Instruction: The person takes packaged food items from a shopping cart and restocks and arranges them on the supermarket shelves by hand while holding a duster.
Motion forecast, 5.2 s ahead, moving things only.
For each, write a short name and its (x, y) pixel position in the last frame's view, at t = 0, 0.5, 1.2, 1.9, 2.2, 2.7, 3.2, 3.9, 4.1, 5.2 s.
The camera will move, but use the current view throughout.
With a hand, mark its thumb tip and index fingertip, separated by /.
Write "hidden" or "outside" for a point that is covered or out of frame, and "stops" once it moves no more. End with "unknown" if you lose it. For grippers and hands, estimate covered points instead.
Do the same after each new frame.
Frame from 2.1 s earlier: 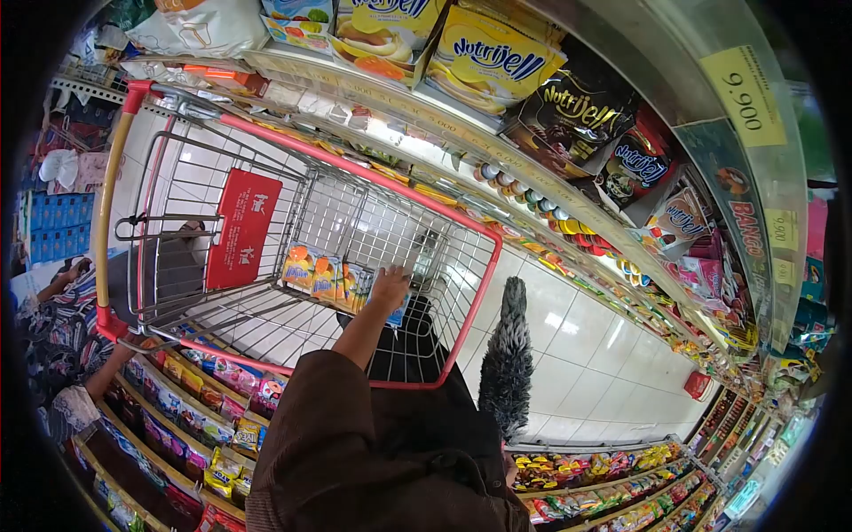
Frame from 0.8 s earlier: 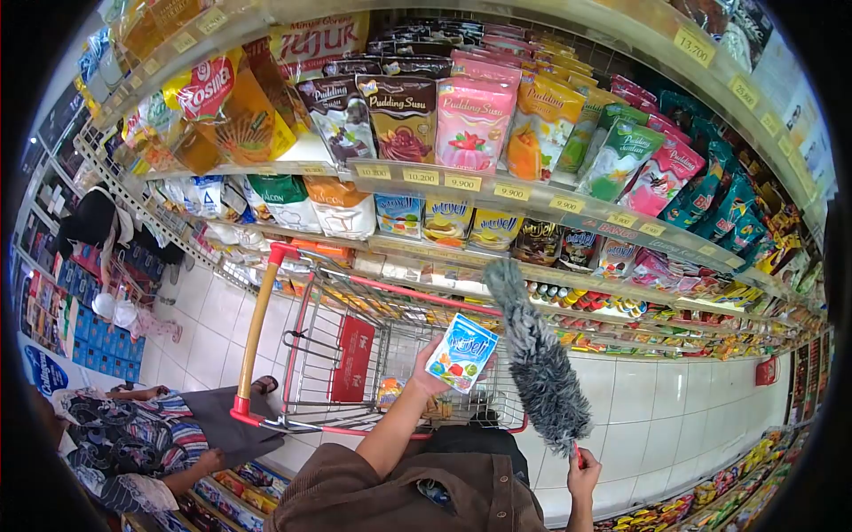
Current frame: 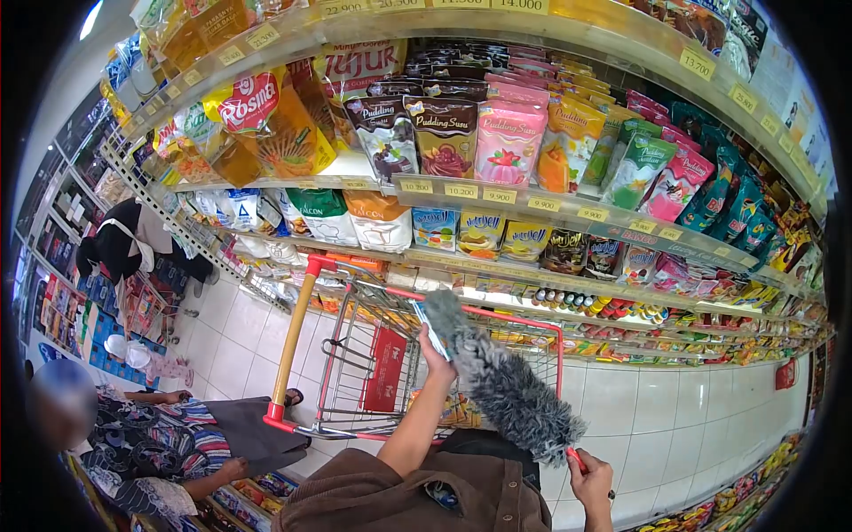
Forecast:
grey fluffy duster: (507, 386) (514, 377) (531, 364) (545, 366) (550, 363) (517, 389) (563, 379) (566, 395) (575, 393) (548, 373)
blue Nutrijell packets: (430, 329) (438, 327) (452, 346) (461, 339) (457, 339) (448, 337) (434, 300) (432, 227) (437, 227) (428, 293)
left hand: (425, 322)/(446, 311) (429, 319)/(442, 312) (444, 336)/(459, 327) (427, 337)/(457, 327) (418, 338)/(452, 323) (418, 336)/(445, 321) (397, 308)/(428, 284) (429, 211)/(412, 219) (436, 210)/(416, 221) (410, 283)/(432, 276)
right hand: (571, 458)/(578, 454) (571, 450)/(578, 445) (579, 446)/(583, 444) (591, 449)/(598, 446) (596, 449)/(606, 441) (587, 458)/(596, 452) (607, 472)/(614, 467) (577, 483)/(579, 480) (582, 479)/(581, 477) (581, 460)/(579, 455)

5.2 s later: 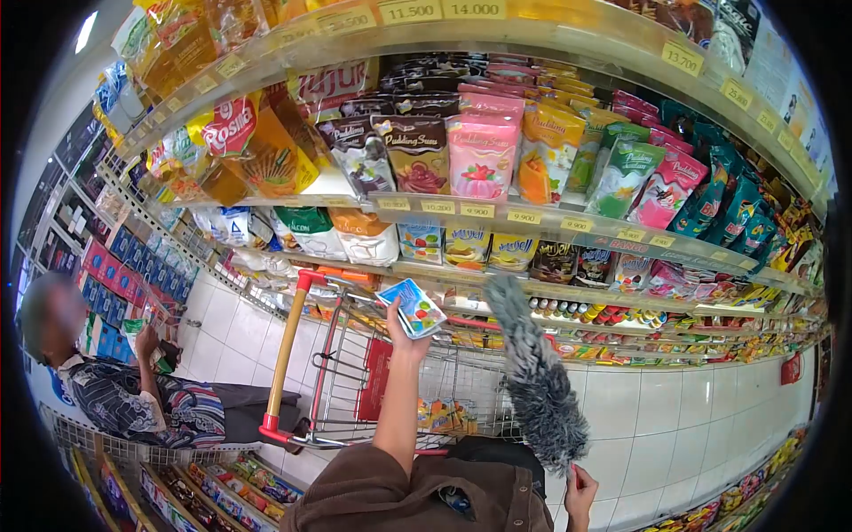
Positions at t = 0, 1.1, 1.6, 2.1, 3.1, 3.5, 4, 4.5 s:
grey fluffy duster: (539, 383) (481, 382) (499, 372) (519, 359) (514, 368) (533, 386) (527, 389) (520, 386)
blue Nutrijell packets: (413, 307) (396, 333) (406, 327) (421, 322) (407, 318) (407, 254) (430, 236) (420, 238)
left hand: (394, 298)/(417, 290) (378, 324)/(410, 307) (399, 317)/(415, 317) (408, 326)/(416, 320) (390, 325)/(409, 304) (412, 252)/(395, 248) (447, 238)/(414, 230) (439, 241)/(407, 231)
right hand: (571, 470)/(571, 466) (550, 455)/(557, 447) (560, 453)/(564, 448) (569, 450)/(570, 447) (579, 452)/(585, 446) (574, 471)/(573, 469) (562, 473)/(564, 470) (557, 470)/(558, 466)

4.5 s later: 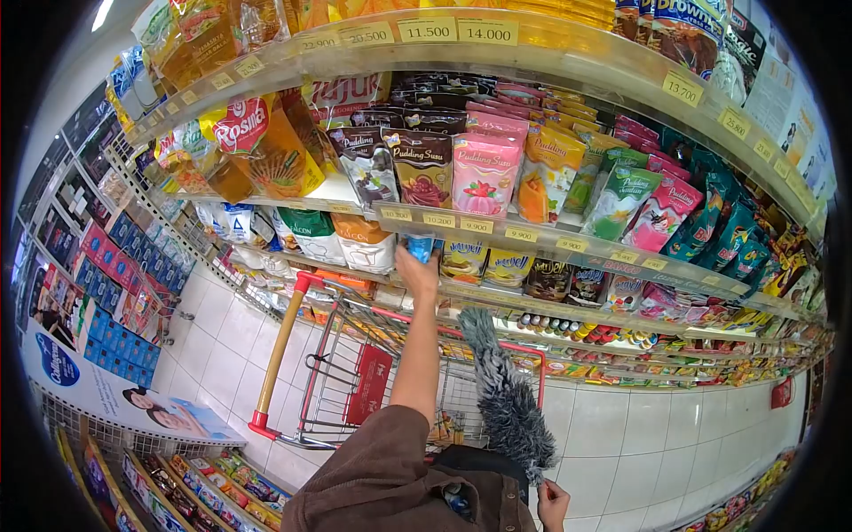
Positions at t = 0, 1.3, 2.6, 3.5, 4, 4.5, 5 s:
grey fluffy duster: (509, 399) (486, 378) (485, 359) (426, 403) (492, 395) (461, 403) (460, 396)
blue Nutrijell packets: (419, 249) (409, 307) (386, 333) (350, 368) (384, 321) (407, 314) (419, 249)
left hand: (437, 253)/(407, 241) (390, 291)/(420, 286) (373, 323)/(380, 317) (331, 339)/(359, 324) (378, 324)/(382, 316) (398, 318)/(392, 302) (406, 252)/(400, 241)
right hand: (541, 483)/(542, 479) (530, 466)/(532, 461) (525, 460)/(532, 455) (491, 485)/(501, 478) (557, 455)/(562, 452) (492, 388)/(497, 373) (443, 261)/(446, 262)

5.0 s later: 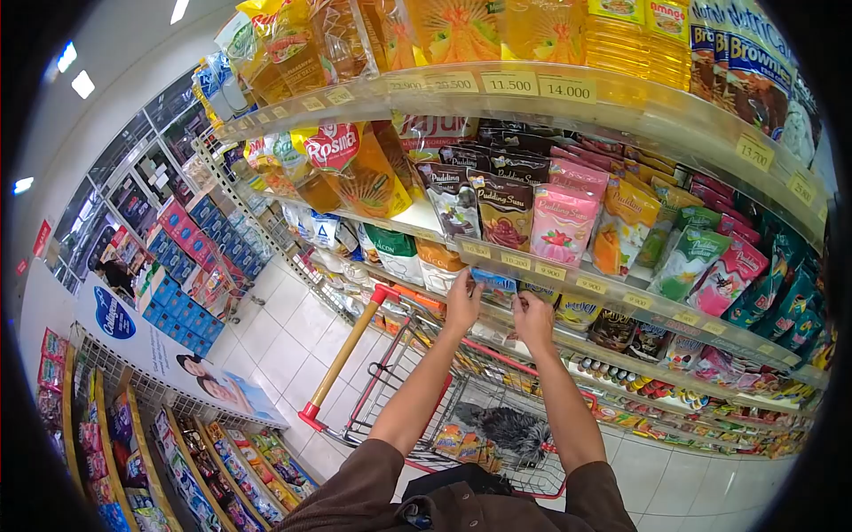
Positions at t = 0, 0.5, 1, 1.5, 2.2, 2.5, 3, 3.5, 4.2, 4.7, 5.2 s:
left hand: (482, 284)/(477, 273) (494, 303)/(493, 282) (496, 304)/(496, 291) (487, 296)/(483, 277) (476, 280)/(481, 270) (473, 289)/(477, 281) (477, 296)/(480, 269) (484, 293)/(485, 283) (477, 283)/(477, 269) (485, 283)/(487, 269) (498, 286)/(496, 262)
right hand: (515, 298)/(518, 299) (514, 285)/(518, 278) (508, 292)/(518, 279) (509, 275)/(521, 259) (505, 287)/(518, 270) (514, 275)/(523, 264) (511, 273)/(520, 259) (507, 261)/(515, 256) (513, 270)/(510, 256) (504, 252)/(507, 239) unknown

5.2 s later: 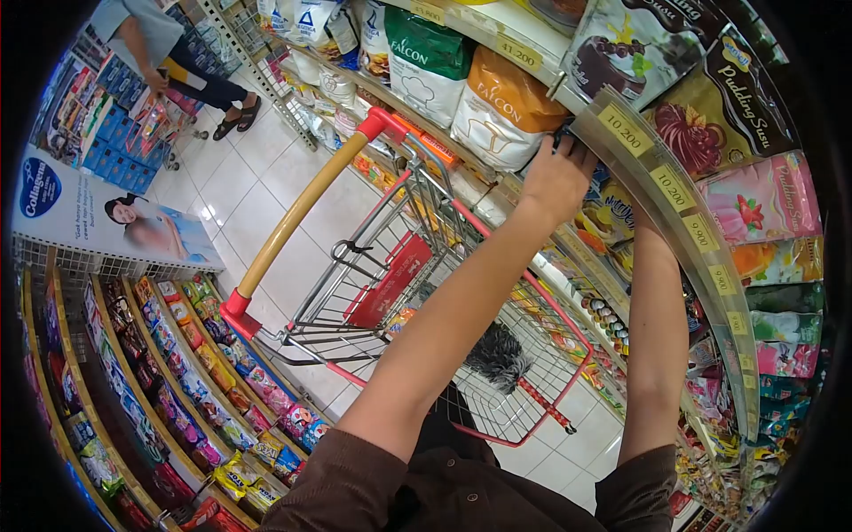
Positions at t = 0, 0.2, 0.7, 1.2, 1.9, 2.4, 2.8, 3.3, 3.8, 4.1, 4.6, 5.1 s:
grey fluffy duster: (497, 356) (497, 356) (497, 356) (493, 345) (548, 460) (494, 489) (500, 475) (497, 478) (528, 440) (563, 428) (571, 417) (588, 403)
orange jelly powder packets: (401, 322) (401, 322) (401, 322) (401, 322) (401, 322) (437, 341) (446, 350) (452, 356) stops
box of yellow Nutrijell packets: (607, 213) (607, 213) (607, 213) (607, 213) (607, 213) (607, 213) (607, 213) (607, 213) (607, 213) (622, 236) (612, 226) (611, 224)
left hand: (576, 183)/(587, 149) (574, 175)/(579, 153) (575, 167)/(587, 144) (444, 316)/(443, 293) (417, 335)/(411, 309) (424, 330)/(412, 302) (431, 331)/(429, 319) (441, 339)/(453, 324) (635, 251)/(647, 227) (619, 229)/(639, 204) (611, 231)/(636, 199) (606, 228)/(644, 204)

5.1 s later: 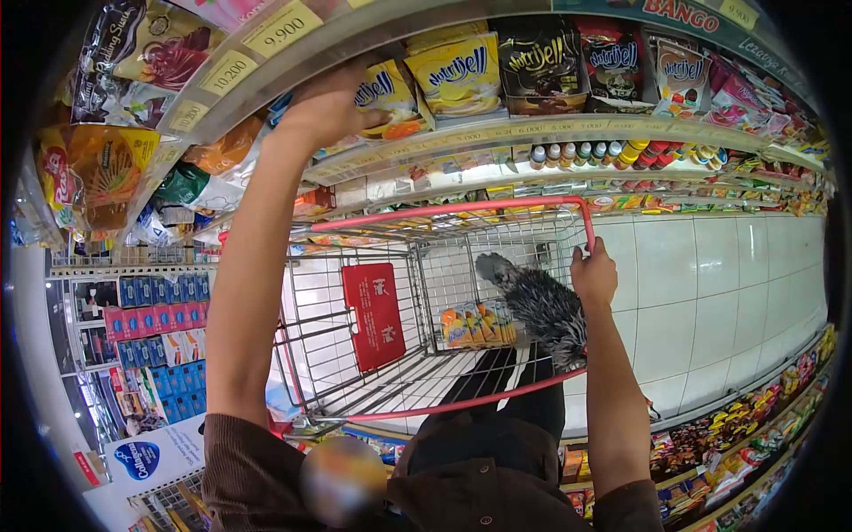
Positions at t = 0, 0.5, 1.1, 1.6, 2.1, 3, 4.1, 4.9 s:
grey fluffy duster: (543, 309) (543, 309) (543, 309) (543, 309) (501, 293) (686, 431) (666, 386) (567, 294)
orange jelly powder packets: (477, 326) (477, 326) (477, 326) (477, 326) (477, 326) (490, 319) (490, 320) (505, 310)
left hand: (376, 112)/(371, 53) (382, 113)/(391, 41) (384, 109)/(395, 32) (368, 83)/(389, 24) (422, 280)/(416, 270) (497, 321)/(459, 304) (502, 314)/(460, 304) (490, 106)/(484, 91)
right hand: (578, 251)/(592, 247) (579, 237)/(595, 228) (392, 156)/(399, 136) (388, 160)/(408, 138) (536, 334)/(553, 299) (619, 523)/(633, 519) (644, 425)/(651, 428) (594, 370)/(600, 334)

